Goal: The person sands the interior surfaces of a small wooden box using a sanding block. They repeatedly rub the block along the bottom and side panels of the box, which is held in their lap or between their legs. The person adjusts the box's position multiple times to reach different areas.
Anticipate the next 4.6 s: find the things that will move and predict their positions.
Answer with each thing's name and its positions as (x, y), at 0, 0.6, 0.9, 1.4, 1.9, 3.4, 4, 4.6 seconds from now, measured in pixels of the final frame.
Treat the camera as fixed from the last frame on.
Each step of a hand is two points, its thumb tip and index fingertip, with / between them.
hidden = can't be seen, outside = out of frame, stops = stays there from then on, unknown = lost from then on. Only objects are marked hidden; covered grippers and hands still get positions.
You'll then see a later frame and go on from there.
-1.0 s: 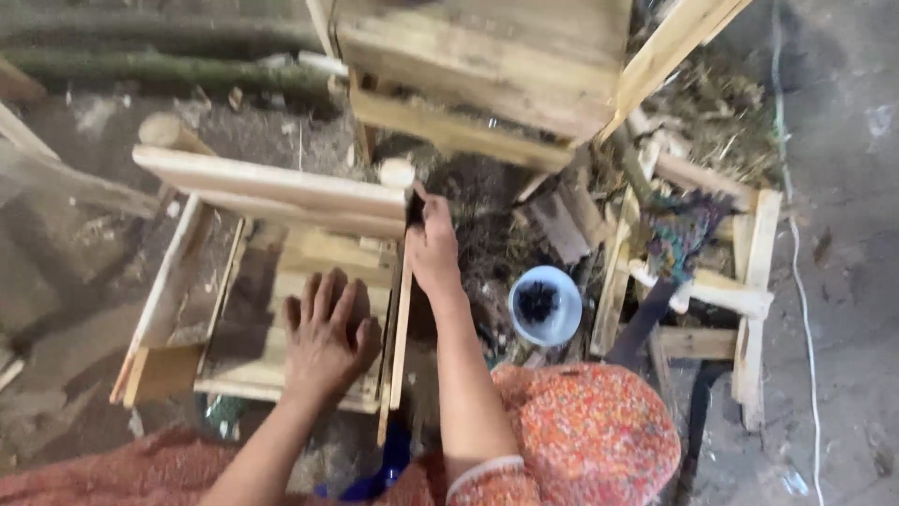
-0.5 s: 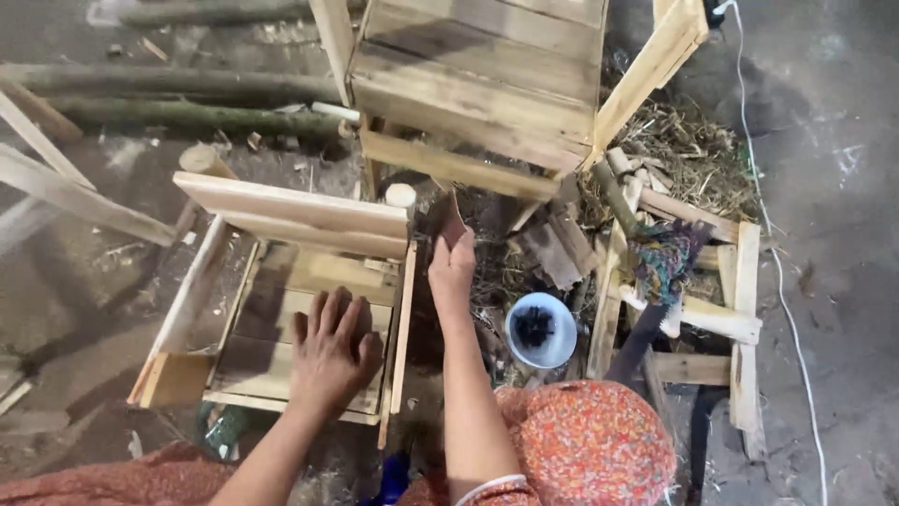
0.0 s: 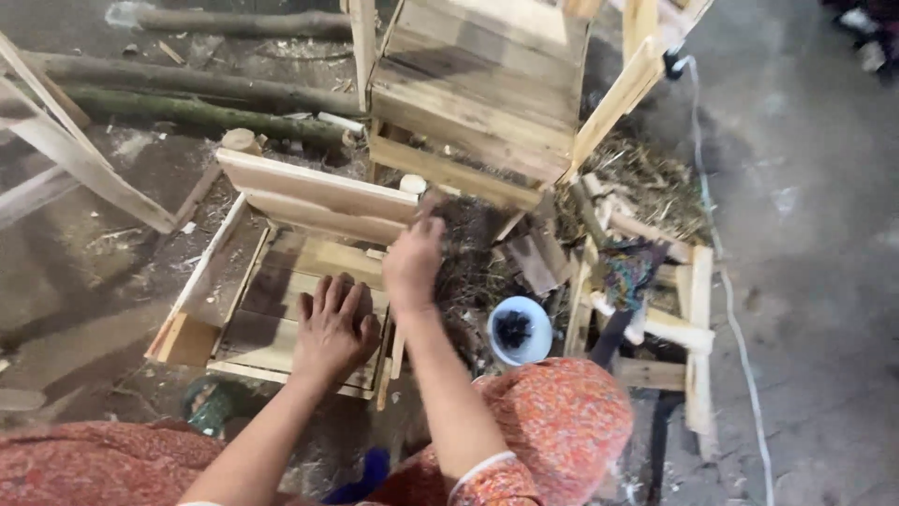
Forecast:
small wooden chair: (302, 274) (298, 296) (327, 278) (315, 270) (318, 273) (316, 290) (304, 286) (314, 297)
dark brown sanding block: (427, 209) (222, 259) (215, 162) (228, 137) (202, 166) (222, 224) (179, 190) (365, 56)
left hand: (371, 323)/(360, 287) (225, 249)/(242, 245) (195, 159)/(207, 153) (229, 142)/(249, 141) (201, 169)/(210, 161) (230, 224)/(224, 213) (196, 211)/(196, 192) (370, 61)/(381, 28)
right hand: (401, 232)/(411, 221) (360, 267)/(352, 238) (425, 157)/(427, 159) (401, 160)/(383, 169) (385, 151)/(370, 165) (378, 155)/(383, 146) (393, 149)/(402, 131) (155, 403)/(112, 383)

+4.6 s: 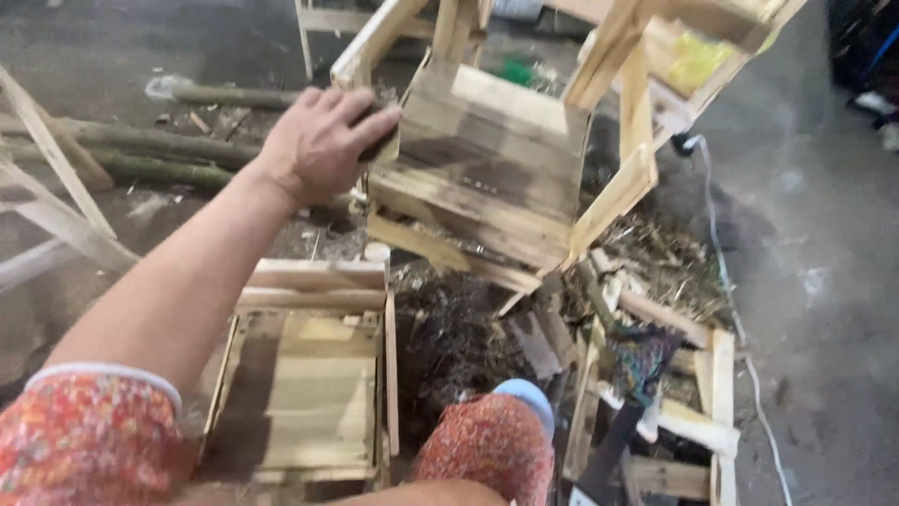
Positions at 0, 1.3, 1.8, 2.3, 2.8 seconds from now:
small wooden chair: (302, 365) (290, 338) (310, 329) stops
dark brown sanding block: (377, 129) (398, 233) (194, 205) hidden hidden
left hand: (381, 134)/(395, 104) (398, 259)/(408, 225) (214, 220)/(205, 191) (296, 251)/(310, 223) (262, 246)/(284, 213)
right hand: (106, 504)/(60, 484) (304, 437)/(290, 424) (325, 446)/(307, 437) (306, 441)/(288, 433) (317, 437)/(305, 426)

